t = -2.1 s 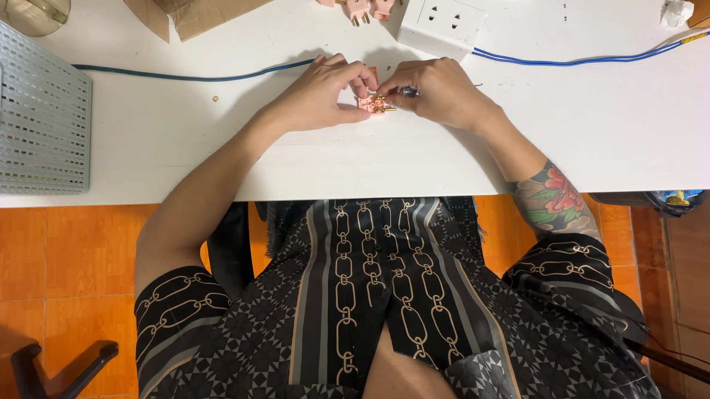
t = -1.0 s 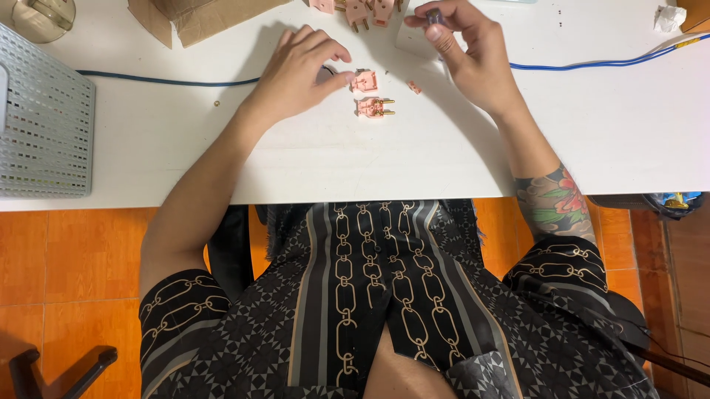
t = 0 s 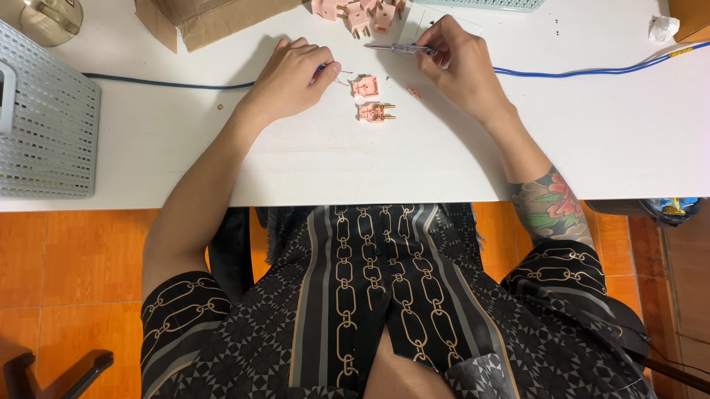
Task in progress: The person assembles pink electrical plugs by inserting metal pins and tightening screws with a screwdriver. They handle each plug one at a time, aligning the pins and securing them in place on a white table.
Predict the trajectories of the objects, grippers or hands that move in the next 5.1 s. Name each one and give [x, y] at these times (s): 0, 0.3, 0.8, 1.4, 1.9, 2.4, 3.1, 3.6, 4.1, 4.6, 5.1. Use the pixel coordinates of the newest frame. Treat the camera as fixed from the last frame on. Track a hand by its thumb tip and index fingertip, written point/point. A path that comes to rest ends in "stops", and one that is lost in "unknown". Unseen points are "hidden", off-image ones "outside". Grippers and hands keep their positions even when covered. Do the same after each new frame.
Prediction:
clear-handled screwdriver: [404, 48] [398, 54] [389, 61] [381, 55] stops
brass plug pin: [387, 105] [387, 105] [387, 105] [387, 105] [387, 105] [387, 105] [387, 105] [387, 105] [382, 105] [377, 98] [376, 94]
left hand: [335, 66]/[321, 78] [340, 64]/[330, 76] [349, 74]/[339, 83] [355, 71]/[345, 80] [359, 72]/[345, 81] [359, 80]/[348, 87] [363, 84]/[351, 88] [373, 119]/[349, 92] [367, 120]/[354, 96] [361, 91]/[354, 89] [362, 90]/[352, 89]
right hand: [421, 56]/[424, 48] [418, 68]/[414, 55] [411, 71]/[410, 68] [380, 84]/[378, 77] [376, 85]/[373, 83] [378, 80]/[375, 71] [381, 74]/[381, 84] [389, 97]/[387, 90] [387, 110]/[387, 106] [381, 101]/[382, 96] [378, 99]/[382, 98]

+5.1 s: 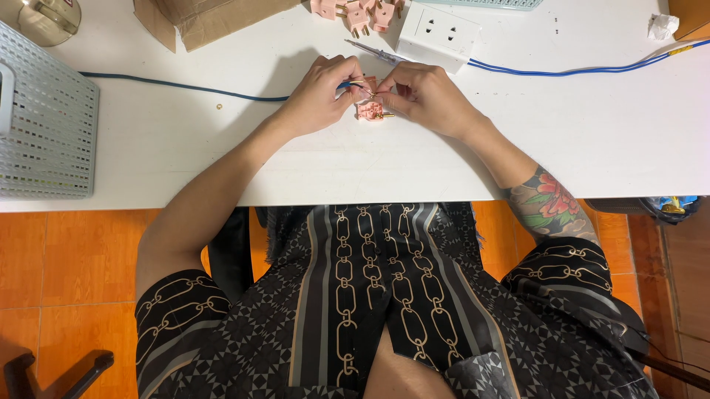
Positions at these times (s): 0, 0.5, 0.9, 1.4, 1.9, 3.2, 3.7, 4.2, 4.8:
brass plug pin: [376, 93] [375, 85] [377, 83] [380, 85] [386, 75] [389, 73] [389, 72] [387, 76] [382, 81]
left hand: [362, 89]/[353, 89] [367, 83]/[351, 86] [363, 83]/[351, 85] [365, 84]/[350, 85] [358, 64]/[341, 81] [365, 75]/[361, 94] [367, 75]/[368, 91] [368, 77]/[369, 91] [370, 83]/[372, 95]
right hand: [379, 99]/[383, 97] [377, 92]/[375, 85] [381, 88]/[372, 80] [374, 92]/[370, 82] [386, 79]/[382, 74] [387, 77]/[384, 70] [388, 77]/[385, 70] [386, 80]/[382, 73] [379, 85]/[375, 78]

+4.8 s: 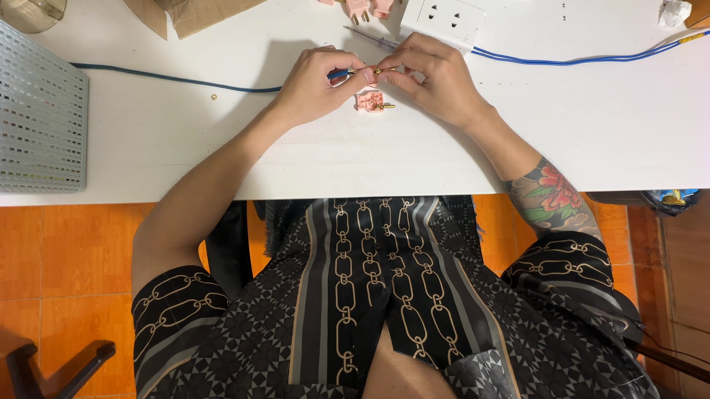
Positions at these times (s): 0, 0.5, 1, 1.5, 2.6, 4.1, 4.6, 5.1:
brass plug pin: [384, 70] [380, 75] [376, 83] [377, 84] stops
left hand: [371, 72]/[373, 85] [374, 83]/[368, 75] [362, 116]/[367, 76] [361, 107]/[370, 83] [357, 104]/[369, 90] [381, 91]/[373, 90] [378, 101]/[375, 80] [367, 100]/[375, 85]
right hand: [381, 74]/[376, 67] [377, 83]/[375, 75] [378, 88]/[376, 82] [381, 87]/[377, 85] [385, 87]/[379, 84] [385, 90]/[381, 86] stops

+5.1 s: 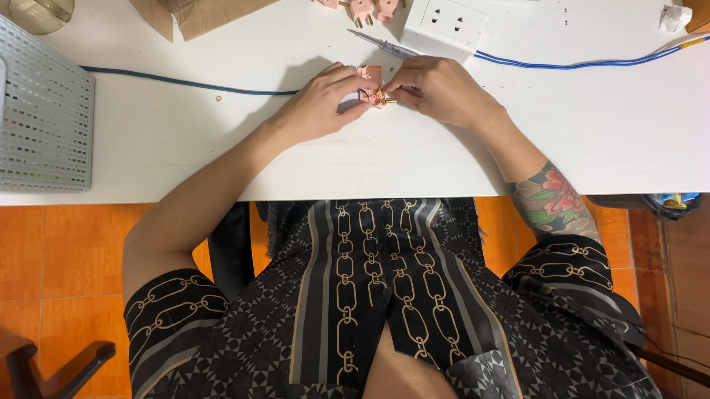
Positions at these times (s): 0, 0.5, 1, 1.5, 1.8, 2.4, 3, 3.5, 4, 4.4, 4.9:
clear-handled screwdriver: [386, 45] [386, 45] [393, 48] [419, 40] [407, 51] [399, 57] [394, 55] stops
right hand: [392, 93]/[387, 92] [422, 63]/[419, 44] [423, 64]/[423, 52] [446, 15]/[436, 13] [422, 36]/[412, 23] [418, 44]/[400, 38] [391, 56]/[396, 25] [401, 48]/[387, 22] [386, 55]/[387, 29] [385, 57]/[384, 29] [393, 50]/[392, 20]

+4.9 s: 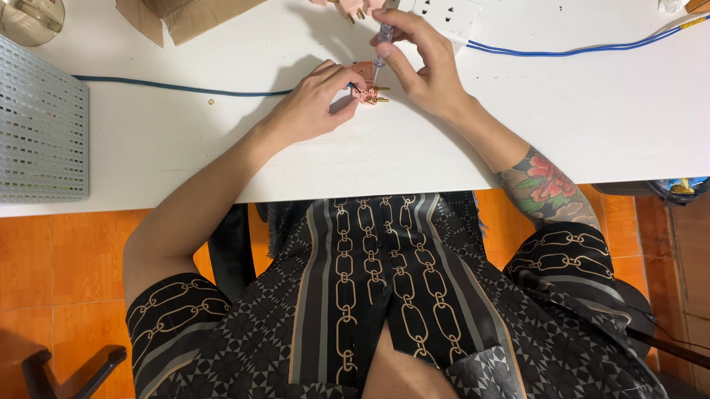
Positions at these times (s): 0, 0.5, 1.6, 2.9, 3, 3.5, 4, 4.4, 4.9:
clear-handled screwdriver: [382, 49] [381, 51] [382, 50] [385, 50] [385, 52] [384, 53] [399, 35] [403, 21] [389, 38]
right hand: [381, 45]/[378, 15] [386, 46]/[372, 20] [377, 51]/[372, 22] [371, 53]/[389, 24] [371, 54]/[379, 29] [387, 47]/[374, 16] [402, 29]/outside [408, 15]/[425, 2] [402, 44]/[396, 31]

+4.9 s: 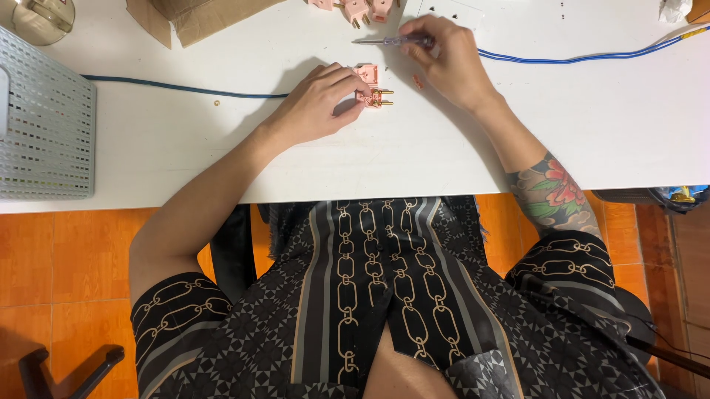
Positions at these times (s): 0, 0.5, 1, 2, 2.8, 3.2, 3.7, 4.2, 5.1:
clear-handled screwdriver: [395, 41] [383, 52] [375, 54] stops
brass plug pin: [386, 103] [386, 103] [386, 102] [380, 105] [378, 92] [375, 86] [373, 81] [376, 80] [382, 100]
left hand: [363, 102]/[368, 98] [365, 102]/[368, 100] [367, 104]/[368, 99] [366, 100]/[370, 99] [368, 94]/[368, 93] [368, 90]/[367, 90] [362, 80]/[364, 86] [361, 78]/[364, 85] [366, 98]/[365, 96]
right hand: [407, 48]/[402, 35] [394, 62]/[390, 48] [386, 65]/[386, 55] [384, 110]/[388, 102] [382, 99]/[385, 90] [379, 91]/[377, 84] [374, 87]/[373, 79] [371, 87]/[371, 79] [385, 105]/[385, 103]

